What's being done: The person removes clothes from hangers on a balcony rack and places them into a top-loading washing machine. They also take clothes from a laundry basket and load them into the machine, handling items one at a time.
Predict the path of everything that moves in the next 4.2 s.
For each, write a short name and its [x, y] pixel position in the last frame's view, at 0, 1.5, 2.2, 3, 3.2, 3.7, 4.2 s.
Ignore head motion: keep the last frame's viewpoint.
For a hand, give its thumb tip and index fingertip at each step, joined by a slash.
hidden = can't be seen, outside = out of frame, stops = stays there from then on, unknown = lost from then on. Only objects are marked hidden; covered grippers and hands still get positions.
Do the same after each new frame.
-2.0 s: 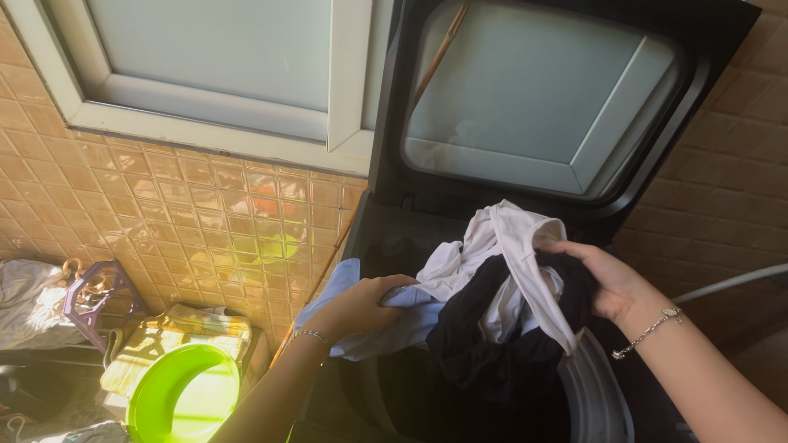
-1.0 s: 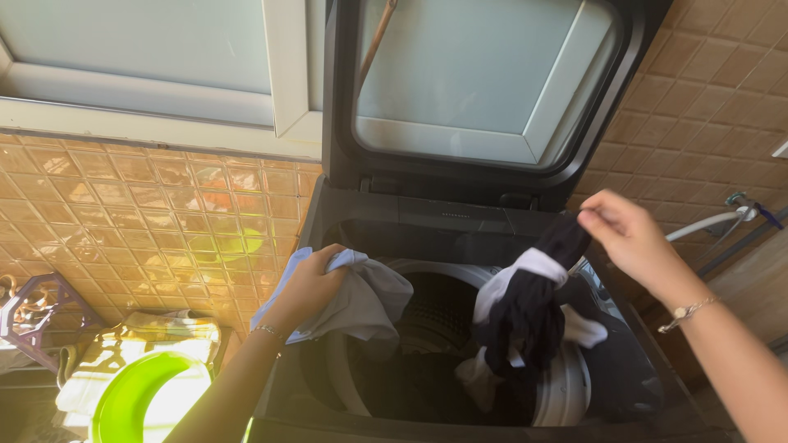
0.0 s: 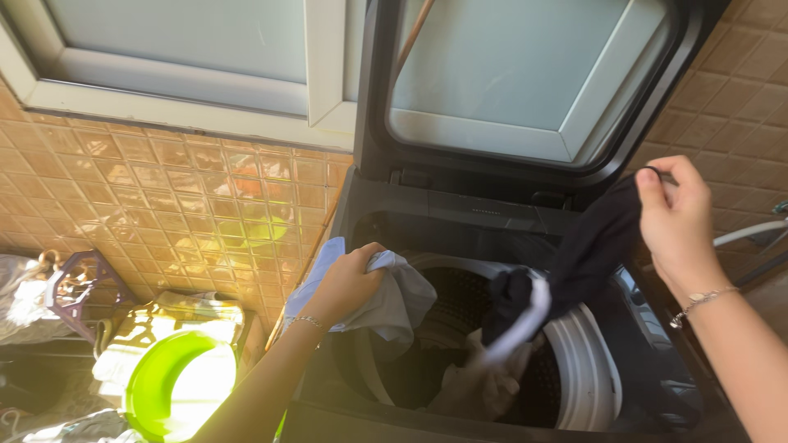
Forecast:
light blue garment: [382, 298] [528, 211] [442, 297] [425, 380] [425, 380] hidden hidden
black garment: [579, 261] [573, 287] [652, 261] [422, 314] hidden hidden hidden
white garment: [499, 357] [474, 387] [474, 387] [474, 387] [474, 387] hidden hidden
left hand: [380, 268]/[385, 254] [357, 286]/[358, 242] [509, 245]/[486, 198] [393, 234]/[396, 226] [347, 239]/[353, 230] [81, 281]/[149, 262] outside
right hand: [638, 172]/[634, 171] [637, 159]/[610, 143] [715, 205]/[726, 150] [475, 256]/[464, 216] [449, 242]/[433, 201] [130, 295]/[86, 253] outside

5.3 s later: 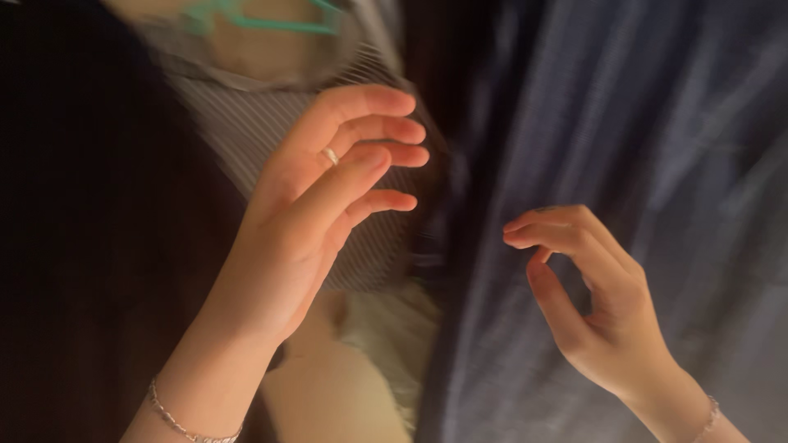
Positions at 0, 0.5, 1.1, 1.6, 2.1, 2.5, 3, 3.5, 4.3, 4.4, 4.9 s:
black T-shirt: [86, 246] [86, 246] hidden hidden hidden outside [291, 288] [424, 320] [487, 327] [492, 325] [562, 355]
green plastic and wire hanger pair: hidden hidden outside hidden hidden outside [463, 193] [600, 289] [680, 332] [691, 334] [660, 323]
right hand: [536, 257]/[513, 229] outside outside unknown

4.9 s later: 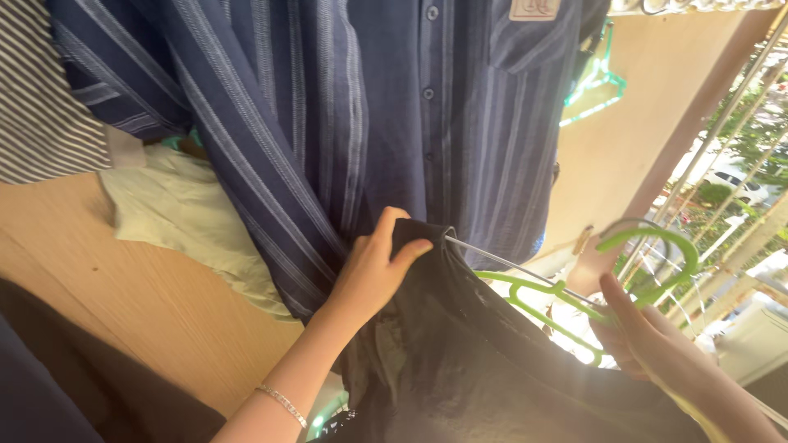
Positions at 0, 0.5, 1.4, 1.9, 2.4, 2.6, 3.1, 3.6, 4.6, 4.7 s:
black T-shirt: [480, 369] [468, 350] [449, 370] [418, 383] [382, 434] [382, 434] hidden hidden hidden hidden
green plastic and wire hanger pair: [591, 308] [621, 310] [706, 261] [722, 320] [583, 359] [482, 362] hidden hidden hidden hidden
left hand: [428, 237]/[408, 224] [358, 235]/[359, 248] [381, 272]/[372, 269] [407, 287]/[390, 275] [420, 314]/[423, 307] [409, 401]/[417, 357] unknown
right hand: [602, 290]/[622, 341] [647, 302]/[631, 332] [697, 292]/[667, 316] [737, 270]/[712, 295] [590, 331]/[611, 343] [491, 333]/[502, 334] outside unknown

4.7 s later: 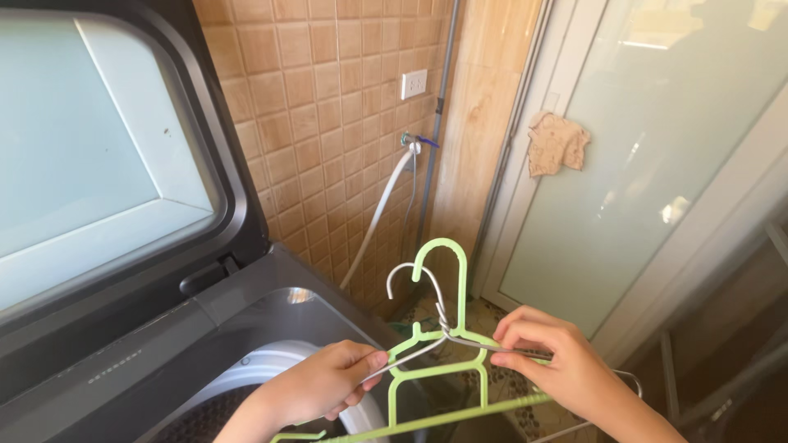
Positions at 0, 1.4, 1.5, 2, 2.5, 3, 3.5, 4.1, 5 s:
green plastic and wire hanger pair: [443, 367] [474, 236] [466, 242] [443, 297] [420, 324] [423, 345] [423, 345] hidden hidden
left hand: [382, 355]/[363, 391] [448, 245]/[431, 255] [442, 250]/[426, 247] [414, 272]/[403, 269] [410, 286]/[401, 285] [409, 279]/[397, 280] [425, 219]/[407, 213] [186, 421]/[105, 419] unknown
right hand: [498, 361]/[513, 358] [526, 257]/[529, 276] [516, 258]/[522, 275] [465, 302]/[483, 314] [440, 337]/[448, 344] [450, 307]/[443, 301] [446, 228]/[434, 222] [302, 258]/[259, 251] unknown

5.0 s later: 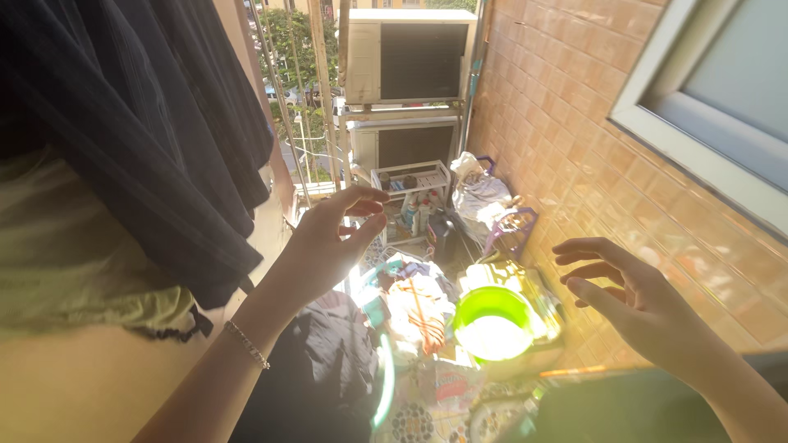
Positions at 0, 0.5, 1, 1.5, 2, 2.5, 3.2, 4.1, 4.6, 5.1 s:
navy polo shirt: hidden hidden hidden hidden hidden hidden hidden outside outside [117, 367]
left hand: [383, 222]/[387, 203] [286, 172]/[288, 154] [103, 107]/[81, 68] unknown
right hand: [570, 286]/[560, 258] [398, 186]/[391, 172] [224, 85]/[202, 71] outside unknown

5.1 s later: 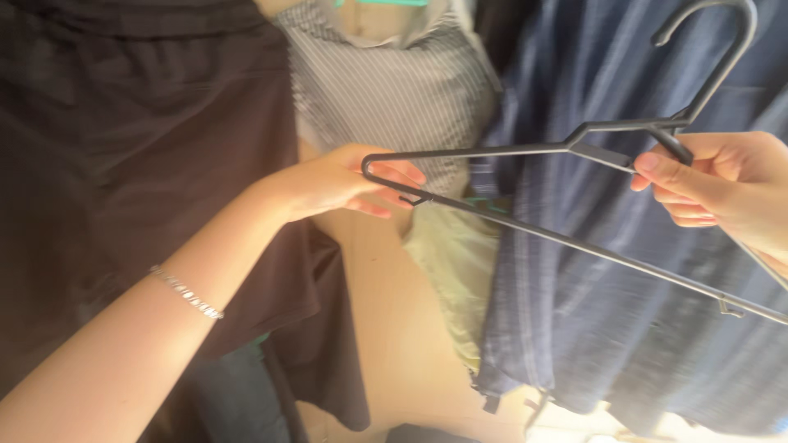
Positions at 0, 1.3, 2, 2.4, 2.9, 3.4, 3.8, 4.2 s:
black elastic-waist shorts: [142, 172] [142, 172] [142, 172] [142, 172] [142, 172] outside outside outside

